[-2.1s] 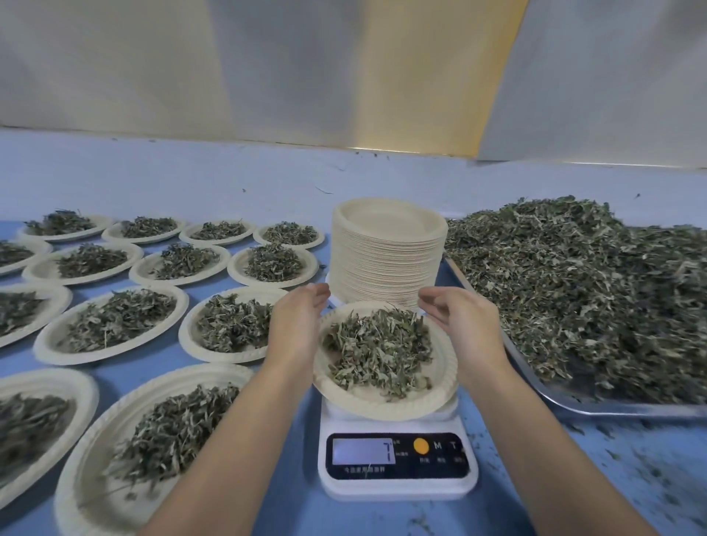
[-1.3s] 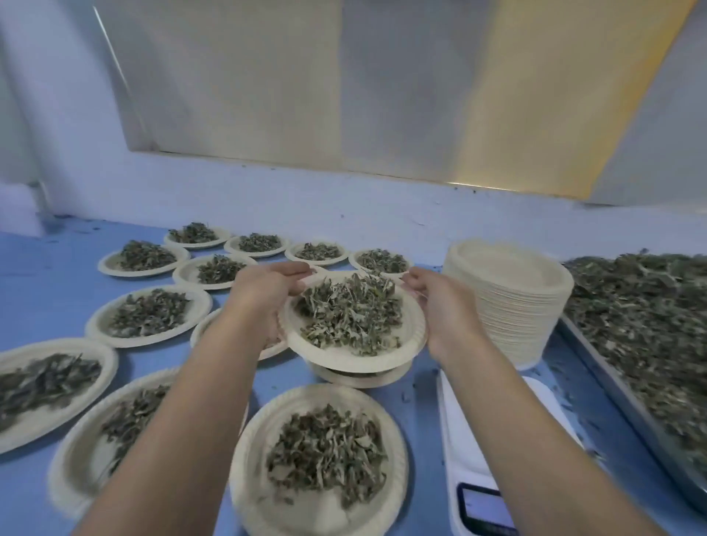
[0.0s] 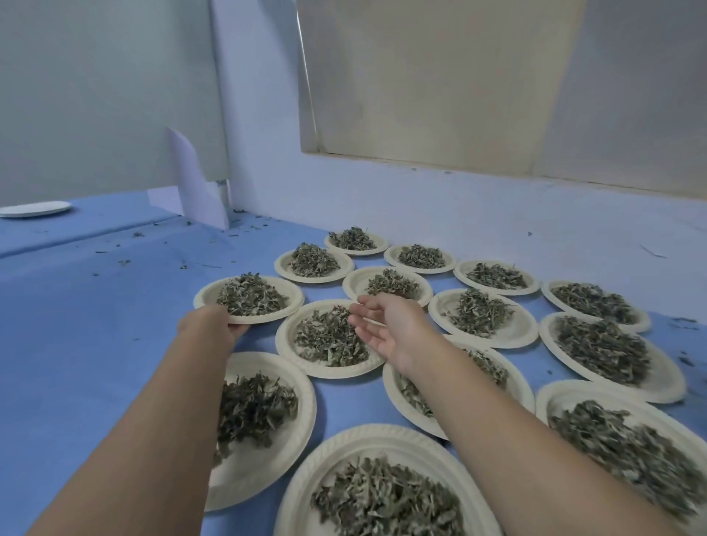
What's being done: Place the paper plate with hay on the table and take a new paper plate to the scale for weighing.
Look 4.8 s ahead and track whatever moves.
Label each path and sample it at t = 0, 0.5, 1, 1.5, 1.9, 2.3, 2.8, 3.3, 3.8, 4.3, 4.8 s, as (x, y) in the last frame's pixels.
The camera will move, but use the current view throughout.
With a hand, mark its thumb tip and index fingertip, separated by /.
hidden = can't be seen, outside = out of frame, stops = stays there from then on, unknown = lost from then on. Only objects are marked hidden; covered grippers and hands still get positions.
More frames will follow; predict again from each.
paper plate with hay: (249, 298) (254, 302) (264, 309) hidden hidden hidden hidden hidden hidden hidden hidden
right hand: (366, 310)/(355, 302) (370, 318)/(358, 306) (490, 332)/(479, 316) outside outside outside outside outside outside outside outside

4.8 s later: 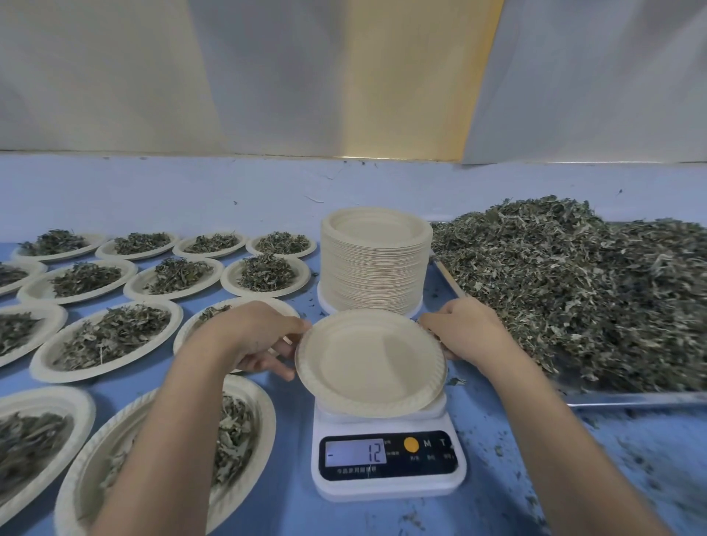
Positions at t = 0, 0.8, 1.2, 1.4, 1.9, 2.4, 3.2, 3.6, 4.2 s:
handful of hay: hidden hidden hidden hidden hidden hidden (495, 318) (509, 313) (404, 274)
left hand: (310, 325)/(301, 346) (433, 279)/(448, 289) (462, 271)/(478, 282) (466, 269)/(484, 282) (471, 273)/(490, 285) (460, 271)/(479, 281) (455, 282)/(478, 291) (453, 285)/(472, 286) (304, 258)/(322, 247)
right hand: (424, 320)/(447, 328) (492, 330)/(541, 308) (479, 313)/(496, 292) (523, 283)/(516, 305) (487, 313)/(486, 331) (475, 314)/(476, 284) (497, 323)/(484, 322) (513, 288)/(513, 275) (405, 258)/(405, 241)

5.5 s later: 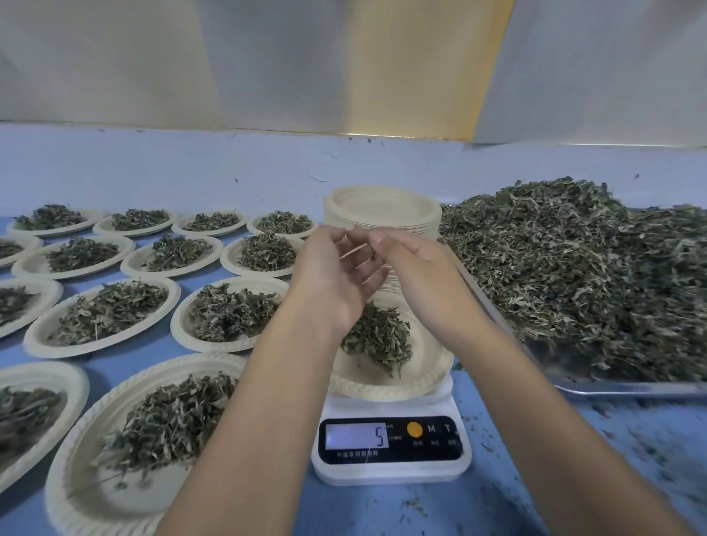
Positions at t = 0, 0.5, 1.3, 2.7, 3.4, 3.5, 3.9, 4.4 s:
pinch of hay: hidden hidden hidden hidden (497, 302) (502, 296) (415, 235) (372, 295)
left hand: (349, 233)/(373, 232) (345, 238)/(377, 236) (356, 221)/(391, 221) (445, 239)/(474, 233) (406, 229)/(432, 219) (398, 227)/(424, 217) (326, 223)/(354, 216) (285, 219)/(314, 206)
right hand: (369, 237)/(344, 237) (367, 242)/(348, 228) (450, 242)/(432, 231) (509, 305)/(502, 274) (503, 297)/(488, 289) (507, 285)/(495, 276) (419, 236)/(409, 221) (372, 304)/(352, 281)

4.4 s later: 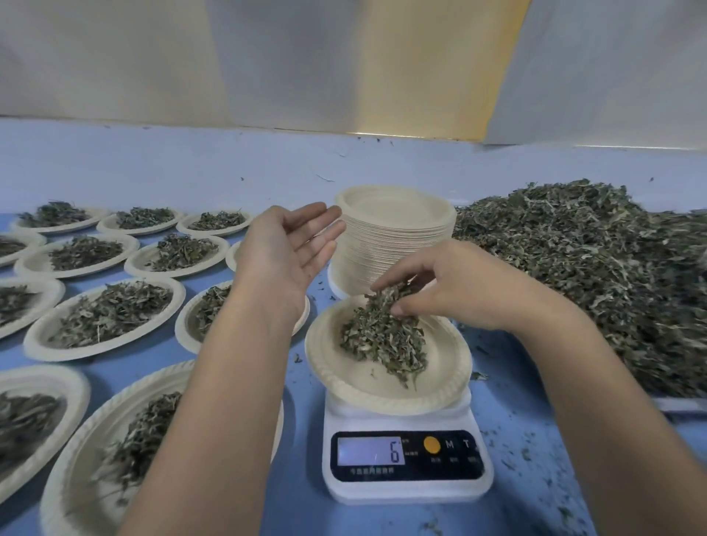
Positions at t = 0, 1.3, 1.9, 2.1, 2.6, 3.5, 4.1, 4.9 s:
small clump of hay: hidden hidden (381, 299) (395, 253) (382, 264) (342, 268) (334, 264) (322, 270)
left hand: (296, 219)/(326, 207) (336, 230)/(366, 222) (337, 233)/(367, 224) (346, 235)/(373, 228) (380, 246)/(408, 240) (349, 242)/(373, 235) (334, 242)/(351, 239) (327, 241)/(332, 246)
right hand: (387, 310)/(365, 285) (382, 272)/(379, 271) (378, 296)/(374, 290) (390, 248)/(388, 240) (365, 268)/(353, 256) (376, 284)/(371, 291) (367, 288)/(364, 293) (371, 310)/(369, 301)

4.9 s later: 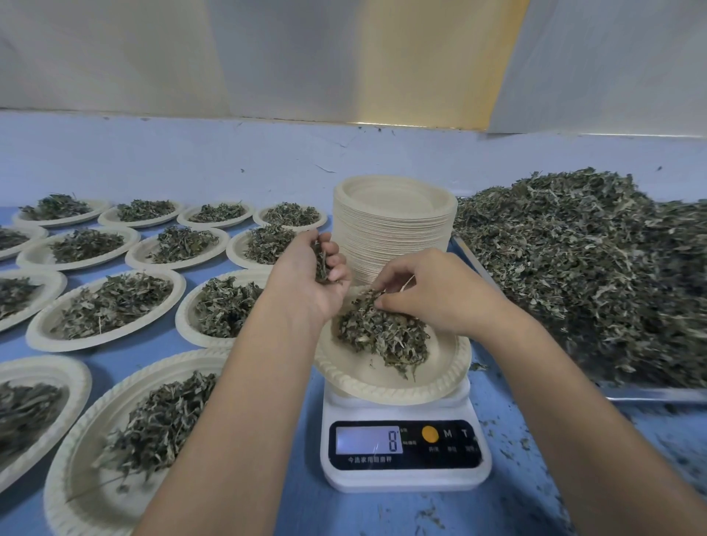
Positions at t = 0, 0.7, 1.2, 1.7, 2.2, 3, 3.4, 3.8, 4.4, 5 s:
small clump of hay: (320, 261) (357, 266) (338, 270) (337, 273) (337, 273) (362, 269) (377, 269) (370, 258) (354, 259) (352, 258)
left hand: (326, 232)/(330, 236) (357, 229)/(382, 231) (347, 243)/(341, 248) (342, 240)/(336, 246) (344, 245)/(335, 248) (354, 237)/(380, 239) (380, 230)/(399, 239) (368, 233)/(383, 235) (357, 234)/(368, 228) (352, 236)/(363, 226)
right hand: (370, 301)/(368, 291) (363, 244)/(357, 225) (388, 264)/(385, 275) (368, 277)/(396, 294) (373, 352)/(388, 296) (385, 254)/(397, 238) (380, 253)/(378, 237) (386, 230)/(383, 208) (391, 229)/(390, 209) (399, 246)/(392, 236)

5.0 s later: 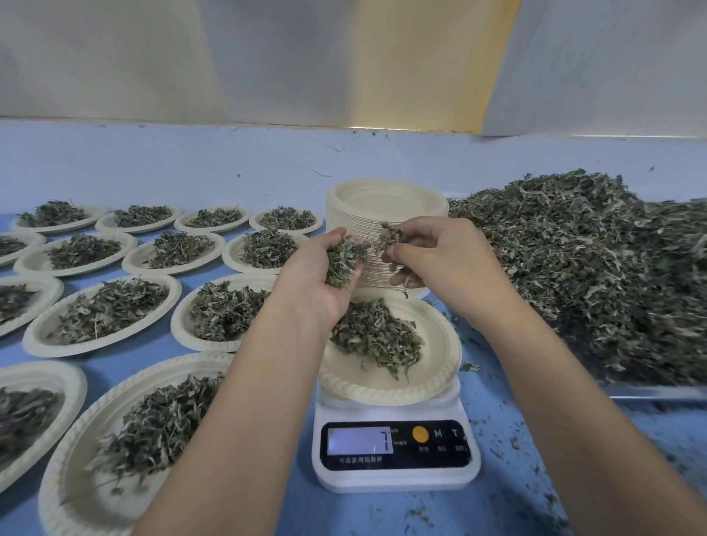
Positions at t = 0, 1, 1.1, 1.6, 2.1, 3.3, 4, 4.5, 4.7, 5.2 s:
small clump of hay: (344, 261) (411, 238) (446, 230) (473, 245) (378, 258) (374, 269) (340, 260) (359, 266) (363, 267) (347, 267)
left hand: (344, 239)/(354, 229) (405, 217)/(428, 212) (443, 217)/(466, 208) (479, 228)/(493, 215) (380, 234)/(391, 218) (382, 240)/(398, 227) (340, 235)/(354, 226) (370, 239)/(381, 227) (377, 238)/(389, 226) (353, 238)/(365, 230)
right hand: (389, 249)/(382, 240) (425, 221)/(397, 209) (455, 217)/(427, 200) (479, 223)/(455, 220) (440, 234)/(425, 222) (388, 260)/(377, 244) (399, 270)/(386, 284) (362, 263)/(359, 237) (366, 260)/(364, 242) (389, 234)/(392, 217)

